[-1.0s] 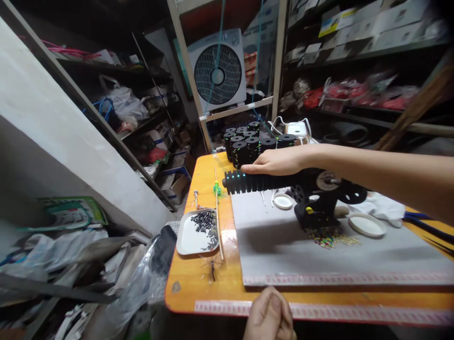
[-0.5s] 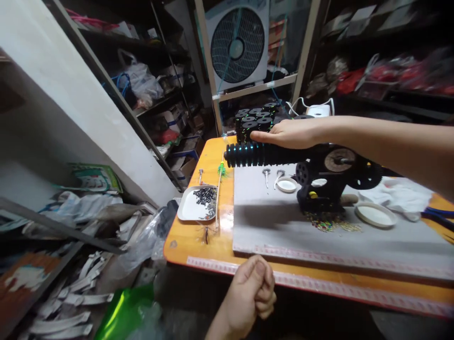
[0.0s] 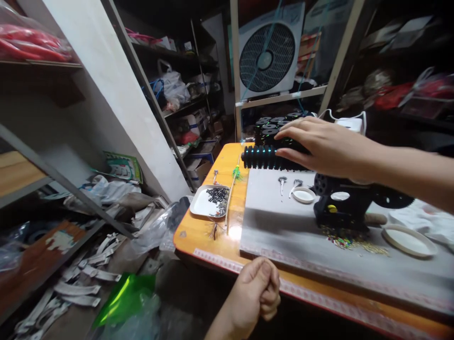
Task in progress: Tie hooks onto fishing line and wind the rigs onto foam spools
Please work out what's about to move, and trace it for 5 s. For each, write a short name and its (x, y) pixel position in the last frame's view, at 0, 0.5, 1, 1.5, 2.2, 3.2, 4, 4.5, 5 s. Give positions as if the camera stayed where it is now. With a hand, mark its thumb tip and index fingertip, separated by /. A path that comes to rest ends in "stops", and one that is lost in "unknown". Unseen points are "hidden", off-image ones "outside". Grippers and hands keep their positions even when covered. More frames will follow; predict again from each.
brown bunch of splayed thin wires: (214, 230) (214, 230) (214, 230) (214, 230) (216, 226) hidden (227, 271) (227, 271) (232, 277)
left hand: (271, 264)/(272, 283) (264, 293)/(267, 302) (257, 201)/(258, 209) (240, 255)/(240, 267) (220, 222)/(213, 214) (239, 239)/(238, 248) (222, 245)/(219, 259) (221, 247)/(219, 259) (225, 250)/(221, 266)
right hand: (278, 151)/(281, 154) (258, 226)/(254, 244) (257, 280)/(251, 305) unknown

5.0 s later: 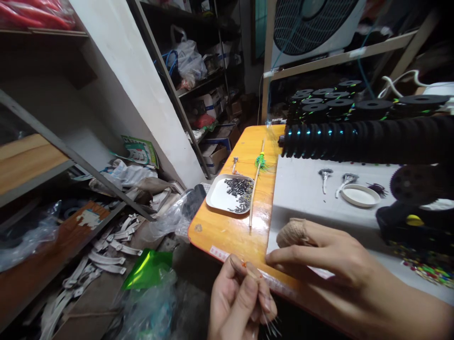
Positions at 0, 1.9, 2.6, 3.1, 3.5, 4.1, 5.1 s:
brown bunch of splayed thin wires: (262, 304) (211, 228) stops
gray bunch of line stoppers: (236, 161) (236, 161) (268, 200) (260, 238) (250, 254) (246, 272) (266, 285)
left hand: (258, 274)/(247, 286) (237, 155)/(232, 151) (264, 242)/(274, 242) (286, 255)/(286, 246) (271, 260)/(269, 267) (261, 277)/(257, 291) (277, 281)/(273, 298)

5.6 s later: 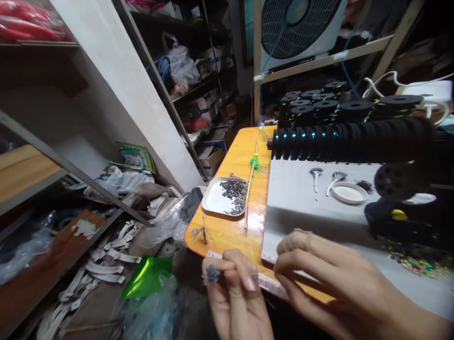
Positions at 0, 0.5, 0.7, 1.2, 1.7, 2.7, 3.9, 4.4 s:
gray bunch of line stoppers: (212, 274) hidden hidden hidden hidden hidden (238, 240) (237, 246)
left hand: (228, 271)/(241, 285) (232, 191)/(229, 191) (244, 203)/(243, 202) (240, 198)/(235, 199) (244, 190)/(247, 187) (238, 192)/(237, 191) (284, 248)/(261, 251) (283, 251)/(260, 254)
right hand: (286, 269)/(279, 282) (280, 239)/(276, 248) (279, 239)/(274, 249) (282, 244)/(273, 252) (283, 249)/(276, 257) (284, 232)/(275, 237) (296, 260)/(299, 272) (290, 260)/(287, 265)

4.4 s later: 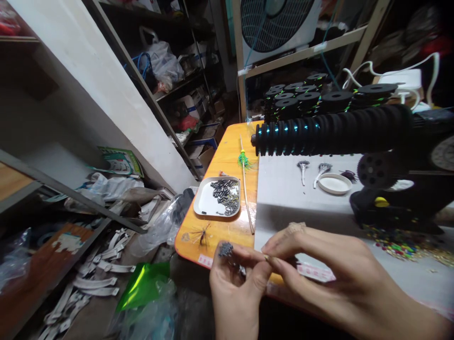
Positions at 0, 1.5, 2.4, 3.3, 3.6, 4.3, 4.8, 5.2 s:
brown bunch of splayed thin wires: (204, 235) (204, 235) (204, 235) (204, 235) (204, 235) (204, 235) (221, 244) (240, 273)
gray bunch of line stoppers: (226, 250) hidden (221, 280) (234, 280) (192, 274) (200, 232) (206, 241) (216, 294)
right hand: (279, 263)/(275, 269) (260, 295)/(246, 309) (253, 256)/(254, 269) (253, 271)/(246, 277) (263, 275)/(254, 287) (261, 255)/(259, 268) (258, 247)/(255, 255) (258, 247)/(252, 251)

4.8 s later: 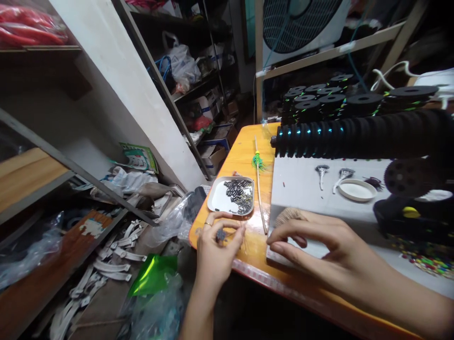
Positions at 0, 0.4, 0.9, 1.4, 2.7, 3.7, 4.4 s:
brown bunch of splayed thin wires: (240, 236) (263, 261) (273, 283) (258, 297) (233, 231) (243, 231) (243, 231)
gray bunch of line stoppers: (221, 235) (232, 282) (233, 276) (219, 286) (223, 246) (237, 260) (237, 261)
left hand: (241, 226)/(240, 231) (262, 252)/(261, 259) (272, 255)/(268, 259) (252, 269)/(254, 277) (229, 240)/(218, 218) (260, 262)/(261, 267) (259, 265)/(259, 269)
right hand: (276, 243)/(272, 250) (275, 242)/(269, 246) (276, 250)/(272, 255) (276, 264)/(268, 263) (283, 246)/(278, 257) (279, 255)/(272, 262) (278, 269)/(264, 263)

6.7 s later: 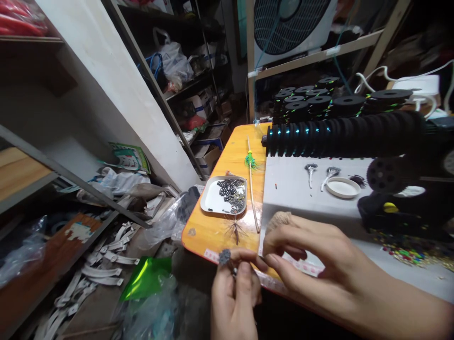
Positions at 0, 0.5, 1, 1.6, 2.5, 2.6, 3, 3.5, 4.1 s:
gray bunch of line stoppers: (225, 257) (253, 263) (218, 263) (226, 260) (225, 259) (224, 259) (225, 257) (215, 272) (209, 209)
left hand: (244, 260)/(249, 258) (261, 268)/(269, 288) (237, 266)/(244, 288) (241, 263)/(248, 280) (241, 263)/(249, 278) (242, 264)/(248, 280) (241, 261)/(248, 277) (234, 262)/(238, 264) (210, 211)/(215, 216)
right hand: (272, 254)/(268, 264) (269, 257)/(263, 270) (267, 265)/(260, 269) (270, 261)/(270, 273) (268, 263)/(261, 263) (268, 262)/(261, 263) (269, 261)/(262, 265) (271, 265)/(266, 278) (277, 256)/(276, 262)

